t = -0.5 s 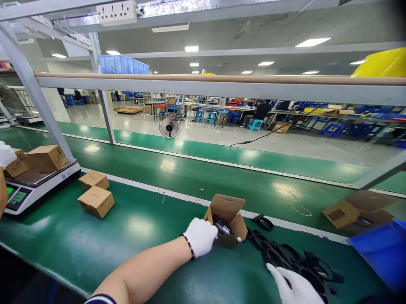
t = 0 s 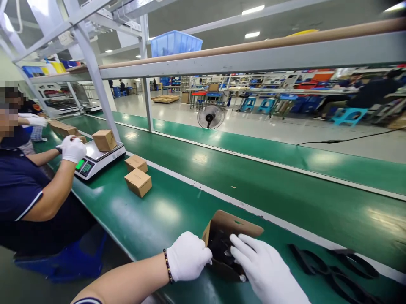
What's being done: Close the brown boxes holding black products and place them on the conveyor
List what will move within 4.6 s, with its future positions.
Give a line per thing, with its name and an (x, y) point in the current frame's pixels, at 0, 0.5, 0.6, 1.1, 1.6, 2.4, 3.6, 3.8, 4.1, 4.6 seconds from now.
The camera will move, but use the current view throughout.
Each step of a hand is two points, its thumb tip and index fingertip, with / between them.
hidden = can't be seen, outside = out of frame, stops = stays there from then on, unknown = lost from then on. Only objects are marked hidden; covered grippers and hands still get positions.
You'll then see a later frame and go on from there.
brown cardboard box: (228, 247) (227, 251) (227, 252) (229, 253) (225, 267) (225, 253) (225, 250) (225, 249) (225, 247) (221, 243)
left hand: (208, 261)/(205, 259) (212, 249)/(205, 222) (213, 250)/(207, 221) (214, 251)/(208, 222) (225, 283)/(218, 253) (228, 276)/(221, 249) (215, 253)/(213, 228) (215, 252)/(215, 227) (215, 247)/(215, 226) (206, 242)/(210, 224)
right hand: (248, 260)/(232, 249) (233, 258)/(246, 245) (233, 256)/(246, 246) (230, 257)/(251, 249) (232, 291)/(236, 255) (237, 276)/(235, 258) (222, 271)/(223, 259) (219, 272)/(222, 261) (219, 274)/(220, 266) (220, 261)/(226, 247)

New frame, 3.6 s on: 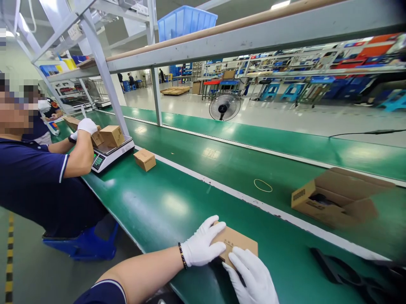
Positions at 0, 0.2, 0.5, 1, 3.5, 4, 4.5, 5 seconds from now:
brown cardboard box: (235, 248) (235, 247) (234, 245) (233, 240) (116, 132) stops
brown cardboard box: (332, 203) (332, 203) (332, 203) (332, 203) (246, 257) (241, 249) (237, 243) (239, 241)
left hand: (224, 248)/(223, 223) (224, 247)/(224, 222) (224, 243)/(225, 222) (215, 237)/(220, 220) (233, 260)/(225, 235) (232, 270)/(228, 240) (218, 253)/(219, 222) (219, 252)/(219, 222)
right hand: (231, 266)/(232, 256) (228, 267)/(231, 257) (228, 270)/(229, 262) (229, 257)/(236, 244) (239, 265)/(251, 246) (243, 270)/(241, 252) (228, 270)/(228, 257) (229, 260)/(236, 251)

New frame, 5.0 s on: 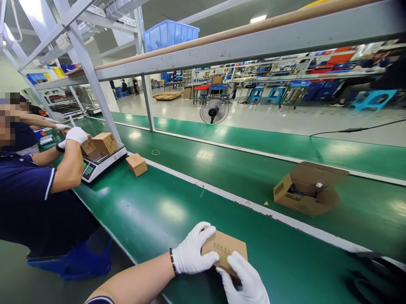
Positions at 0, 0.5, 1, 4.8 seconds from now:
brown cardboard box: (225, 253) (225, 250) (224, 247) (144, 175)
brown cardboard box: (306, 193) (306, 193) (306, 193) (221, 259)
right hand: (225, 269)/(231, 259) (223, 272)/(223, 261) (221, 271)/(222, 263) (224, 285)/(225, 271)

